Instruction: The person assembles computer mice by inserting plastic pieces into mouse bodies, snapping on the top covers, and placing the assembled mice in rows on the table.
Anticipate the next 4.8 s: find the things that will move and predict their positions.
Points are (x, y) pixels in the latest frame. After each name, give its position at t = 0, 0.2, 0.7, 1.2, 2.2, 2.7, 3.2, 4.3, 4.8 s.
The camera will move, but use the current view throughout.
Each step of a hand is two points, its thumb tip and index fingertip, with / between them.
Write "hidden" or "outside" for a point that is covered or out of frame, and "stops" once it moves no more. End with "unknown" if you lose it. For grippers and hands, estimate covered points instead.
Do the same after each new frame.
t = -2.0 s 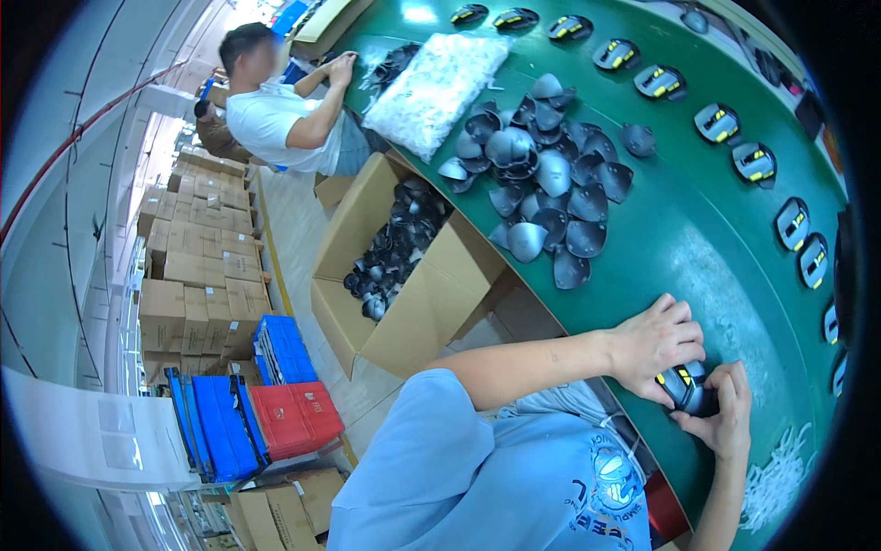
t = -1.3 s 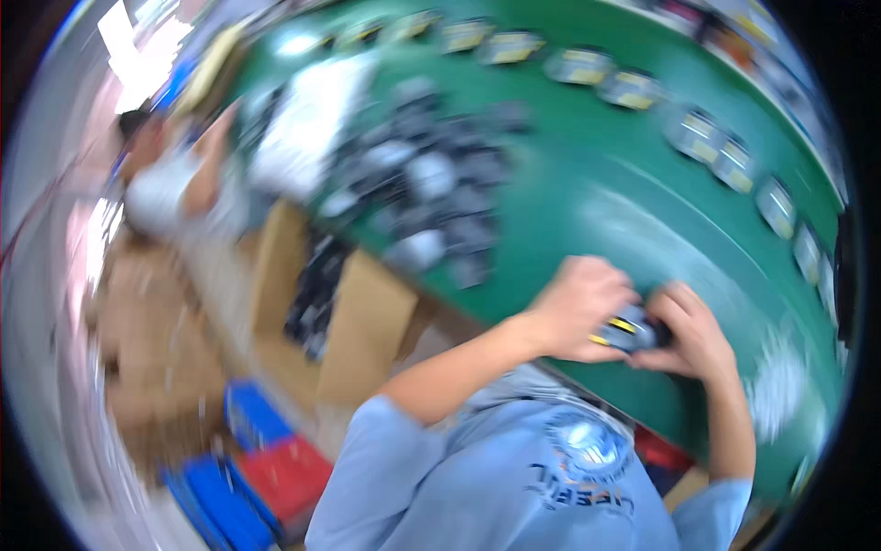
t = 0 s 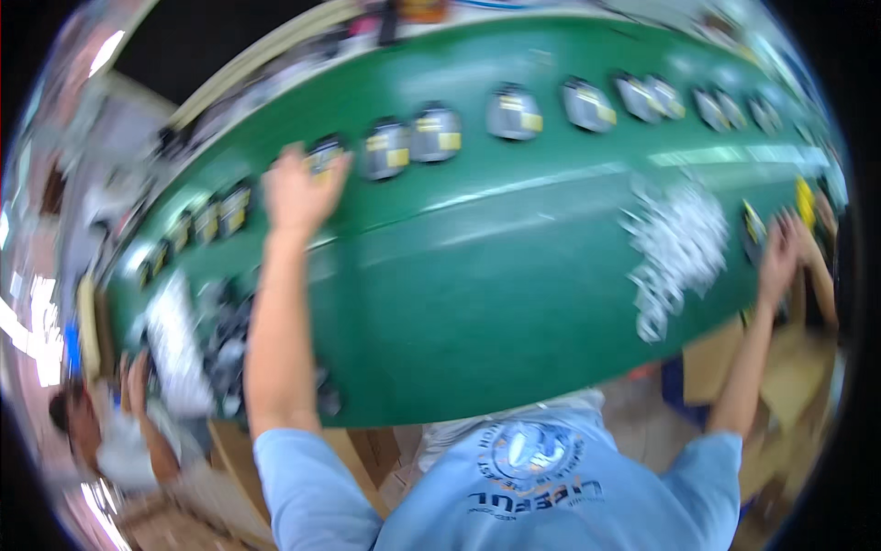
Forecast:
gray and yellow computer mouse: (324, 157) (301, 152) (470, 312) (477, 315) (486, 321) (472, 313) (472, 313) (466, 330) (469, 329)
curved gray mouse cover: hidden hidden hidden hidden hidden hidden (439, 359) (457, 321) (468, 319)
left hand: (343, 156)/(301, 149) (313, 153)/(284, 146) (486, 335)/(449, 269) (477, 337)/(456, 287) (493, 334)/(483, 292) (372, 343)/(334, 335) (447, 352)/(437, 356) (474, 353)/(447, 294) (475, 352)/(454, 298)
right hand: (774, 223)/(783, 210) (739, 242)/(737, 229) (628, 219)/(632, 204) (620, 224)/(611, 206) (529, 346)/(508, 318) (568, 313)/(559, 264) (470, 376)/(441, 328) (503, 352)/(476, 298) (501, 347)/(481, 294)

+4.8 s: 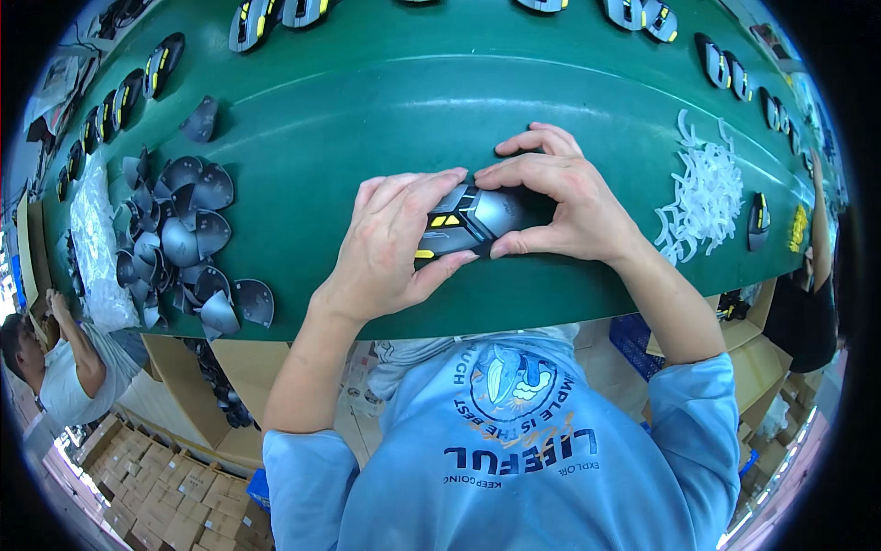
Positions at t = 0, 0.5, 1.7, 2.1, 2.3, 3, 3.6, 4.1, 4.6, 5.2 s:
gray and yellow computer mouse: (461, 222) (458, 227) (433, 232) outside outside stops
gray and yellow computer mouse: outside outside outside outside outside (450, 212) (450, 200) (452, 200) (456, 197) (454, 210)
curved gray mouse cover: (498, 211) (480, 207) (526, 244) (431, 151) (360, 94) (201, 1) stops
translucent white plastic insert: hidden hidden hidden hidden (691, 123) (659, 134) (480, 183) hidden hidden hidden
left hand: (463, 253)/(454, 178) (462, 257)/(458, 181) (443, 256)/(435, 177) outside outside (440, 235)/(455, 169) (444, 238)/(482, 207) (442, 231)/(484, 205) (461, 237)/(491, 203) (411, 314)/(405, 310)
right hand: (500, 253)/(486, 180) (496, 261)/(487, 188) (481, 248)/(477, 165) (507, 225)/(508, 173) (667, 151)/(668, 145) (660, 145)/(671, 147) (503, 196)/(490, 185) (498, 230)/(479, 180) (497, 209)/(480, 170) (463, 329)/(435, 273)

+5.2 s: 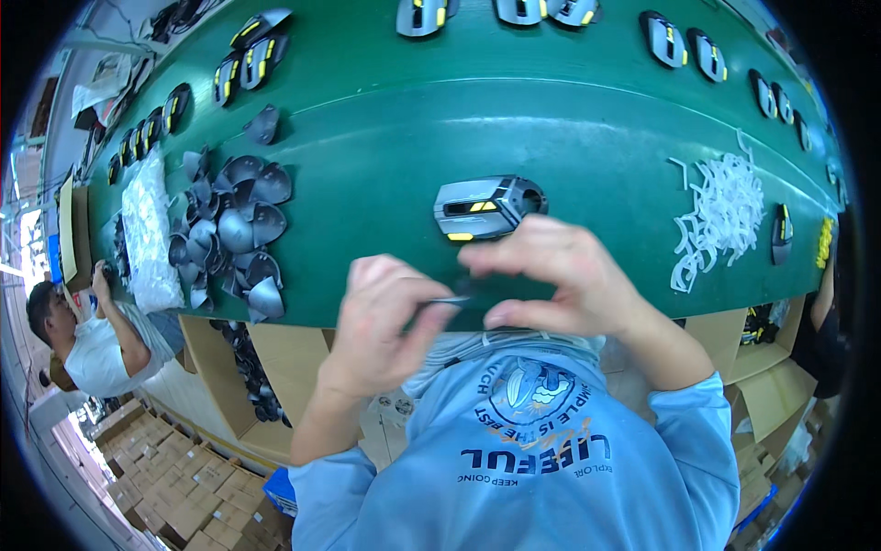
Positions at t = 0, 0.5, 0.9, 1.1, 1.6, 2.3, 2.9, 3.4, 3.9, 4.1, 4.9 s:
gray and yellow computer mouse: (487, 208) (498, 205) (501, 211) (498, 211) (495, 209) (500, 207) (476, 205) (304, 60) (246, 69) stops
gray and yellow computer mouse: (424, 15) (424, 15) (424, 15) (424, 15) (424, 15) (424, 15) (424, 15) (424, 15) (395, 30) (512, 191) (519, 212)
curved gray mouse cover: (447, 295) (527, 200) (534, 202) (539, 197) (527, 202) (529, 205) (516, 194) (314, 40) (270, 50) (254, 55) (254, 55)
translucent white plastic insert: (679, 171) (679, 171) (679, 171) (679, 171) (679, 171) (679, 171) (679, 171) (679, 171) (679, 171) (676, 173) (542, 202)
left hand: (446, 304)/(441, 298) (503, 237)/(500, 177) (503, 241)/(502, 180) (503, 242)/(498, 180) (508, 238)/(499, 179) (505, 204)/(480, 164) (503, 198)/(462, 155) (323, 69)/(278, 61) (363, 64)/(334, 47) (468, 224)/(469, 160) (509, 244)/(531, 186)
right hand: (491, 316)/(469, 261) (551, 212)/(534, 185) (537, 244)/(521, 174) (536, 244)/(524, 166) (534, 245)/(520, 175) (534, 230)/(520, 170) (524, 220)/(512, 162) (598, 232)/(598, 179) (678, 178)/(686, 175) (677, 172)/(686, 175) (556, 220)/(551, 201)

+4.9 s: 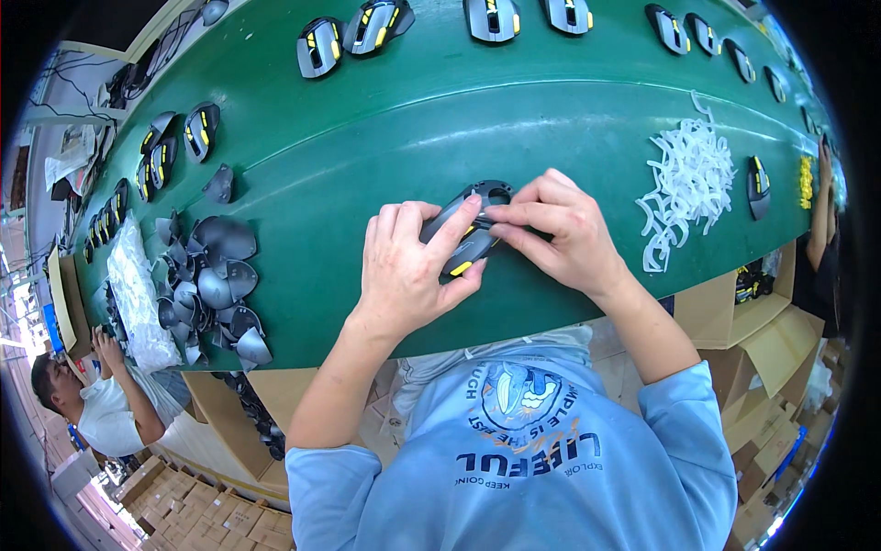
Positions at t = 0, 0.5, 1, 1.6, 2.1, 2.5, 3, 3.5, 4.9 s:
gray and yellow computer mouse: (465, 230) (475, 221) (467, 237) (449, 254) (446, 255) (451, 251) (451, 236) (436, 248) (474, 277)
curved gray mouse cover: hidden hidden hidden (484, 215) (514, 215) (505, 238) (484, 220) (457, 226) (510, 265)
left hand: (466, 261)/(474, 201) (484, 265)/(479, 195) (263, 214)/(251, 215) (449, 284)/(420, 217) (430, 288)/(429, 218) (430, 287)/(429, 217) (451, 248)/(421, 211) (445, 285)/(418, 221) (461, 304)/(446, 243)
right hand: (506, 229)/(496, 212) (532, 254)/(502, 215) (573, 236)/(558, 202) (474, 215)/(451, 177) (486, 270)/(465, 190) (482, 283)/(462, 217) (479, 272)/(463, 207) (472, 276)/(457, 214) (502, 294)/(476, 233)

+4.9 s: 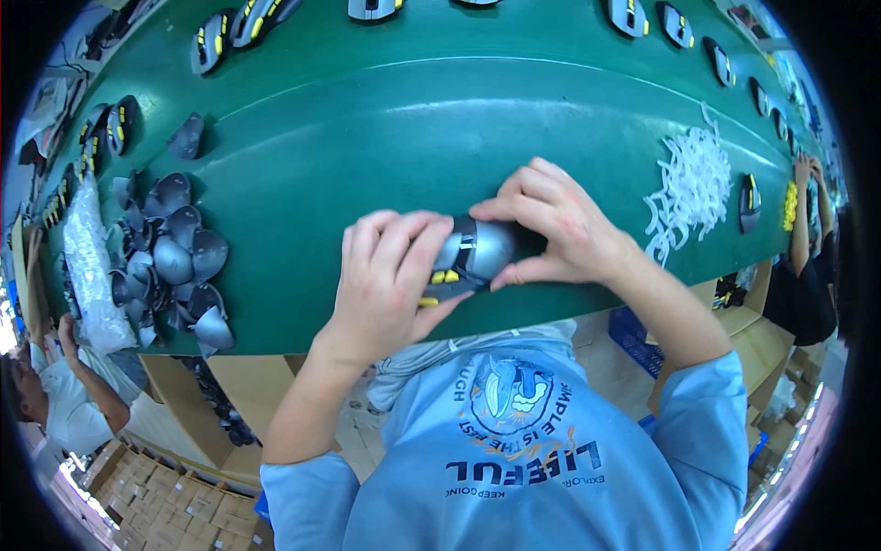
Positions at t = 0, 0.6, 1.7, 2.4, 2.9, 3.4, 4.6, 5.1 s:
gray and yellow computer mouse: (458, 259) (477, 277) (385, 235) (383, 241) (413, 246) (340, 4) stops
gray and yellow computer mouse: (374, 7) (374, 7) (374, 7) (374, 7) (374, 7) (286, 16) (476, 218) (465, 222)
curved gray mouse cover: (491, 249) (513, 260) (422, 217) (421, 222) (433, 233) outside stops
translucent white plastic insert: hidden hidden hidden hidden hidden hidden (503, 174) (487, 196)
left hand: (452, 289)/(445, 221) (465, 294)/(450, 226) (452, 247)/(370, 233) (427, 244)/(389, 204) (447, 265)/(412, 207) (300, 18)/(240, 24) (464, 246)/(452, 177) (469, 250)/(457, 176)
right hand: (500, 282)/(479, 212) (514, 280)/(486, 216) (472, 258)/(447, 200) (471, 255)/(444, 201) (502, 282)/(482, 217) unknown

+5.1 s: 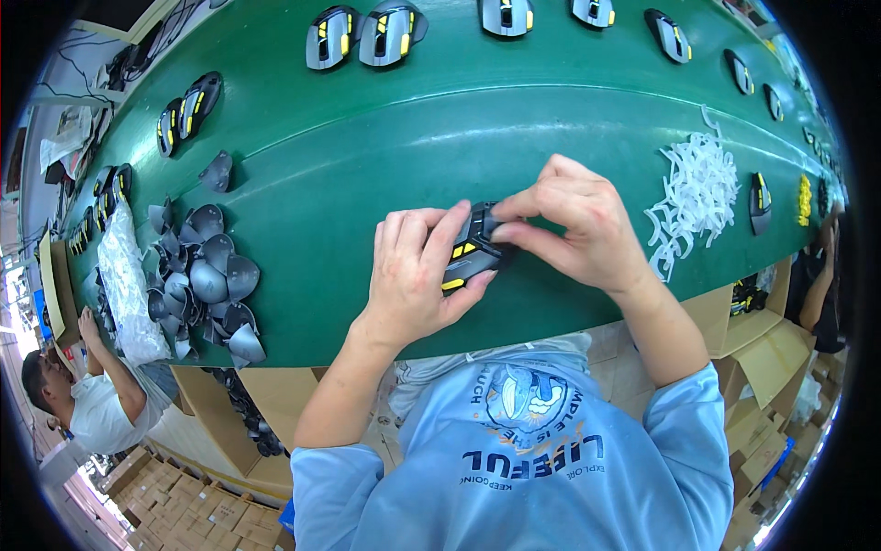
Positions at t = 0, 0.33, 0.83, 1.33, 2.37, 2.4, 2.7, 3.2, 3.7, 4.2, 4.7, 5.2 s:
gray and yellow computer mouse: (468, 247) (470, 242) (470, 249) (476, 243) (493, 236) (489, 237) (493, 236) (493, 236) (493, 236) (476, 246) stops
curved gray mouse cover: (246, 346) (246, 346) (246, 346) (246, 346) (246, 346) (246, 346) (244, 350) (234, 318) (496, 318) (525, 222) (530, 225) (505, 235)
translucent white plastic insert: (491, 220) (490, 221) (487, 221) (489, 239) hidden hidden hidden hidden hidden hidden hidden hidden
left hand: (482, 270)/(466, 203) (488, 270)/(473, 207) (492, 273)/(476, 213) (493, 273)/(486, 210) (489, 266)/(476, 208) (490, 267)/(474, 207) (272, 330)/(227, 332) (259, 291)/(240, 304) (524, 366)/(501, 299) (454, 277)/(468, 215) (460, 276)/(466, 217) (467, 275)/(466, 214)
right hand: (506, 237)/(505, 211) (484, 243)/(488, 221) (508, 245)/(501, 230) (510, 254)/(503, 237) (546, 256)/(507, 225) (553, 255)/(516, 221) (576, 230)/(566, 174) (587, 246)/(574, 216) (528, 334)/(535, 311) (546, 238)/(565, 217) (539, 265)/(504, 214) (514, 275)/(496, 210)

